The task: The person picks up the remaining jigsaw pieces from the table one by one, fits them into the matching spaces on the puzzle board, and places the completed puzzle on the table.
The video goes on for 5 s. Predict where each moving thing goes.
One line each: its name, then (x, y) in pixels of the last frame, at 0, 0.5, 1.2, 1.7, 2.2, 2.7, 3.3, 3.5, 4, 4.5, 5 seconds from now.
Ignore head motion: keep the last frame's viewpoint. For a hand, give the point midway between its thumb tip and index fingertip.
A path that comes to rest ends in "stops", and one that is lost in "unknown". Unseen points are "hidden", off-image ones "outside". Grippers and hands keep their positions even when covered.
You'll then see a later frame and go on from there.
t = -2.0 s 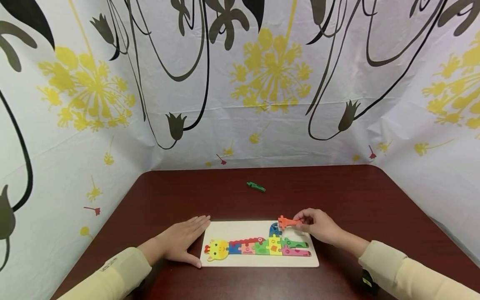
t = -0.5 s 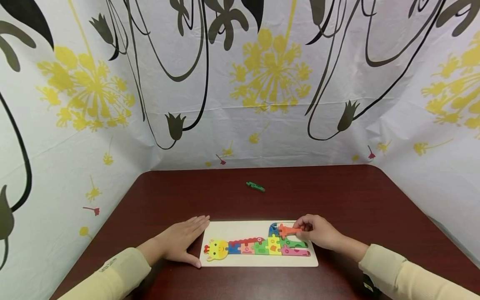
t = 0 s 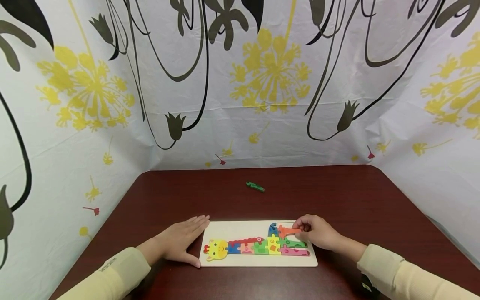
right hand: (299, 233) (299, 234) (298, 235) (298, 234) (296, 225) (291, 212) (284, 197) (282, 194) (274, 188) (269, 186) (268, 190)

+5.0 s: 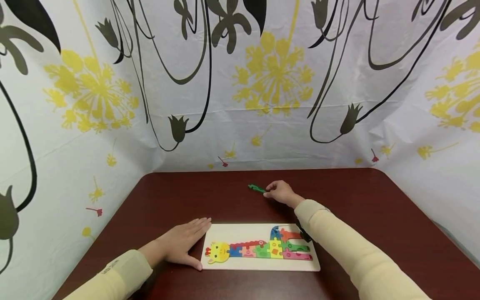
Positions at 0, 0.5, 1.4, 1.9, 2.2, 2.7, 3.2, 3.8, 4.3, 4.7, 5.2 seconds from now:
dark green giraffe leg puzzle piece: (257, 189) (258, 189) (258, 189) (257, 191) (258, 191) (264, 187) (268, 191) (276, 195) (281, 201) (284, 207) (288, 216)
right hand: (270, 193) (269, 194) (269, 195) (271, 193) (273, 192) (278, 189) (283, 191) (291, 197) (297, 203) (300, 209) (303, 217)

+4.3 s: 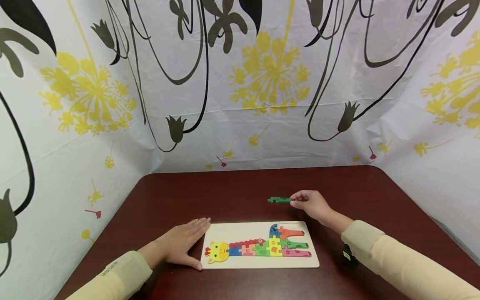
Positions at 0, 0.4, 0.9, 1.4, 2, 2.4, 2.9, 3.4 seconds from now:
dark green giraffe leg puzzle piece: (279, 200) (283, 206) (286, 215) (287, 219) (288, 222) (288, 224) (288, 225) hidden
right hand: (295, 201) (299, 208) (302, 215) (302, 220) (303, 222) stops

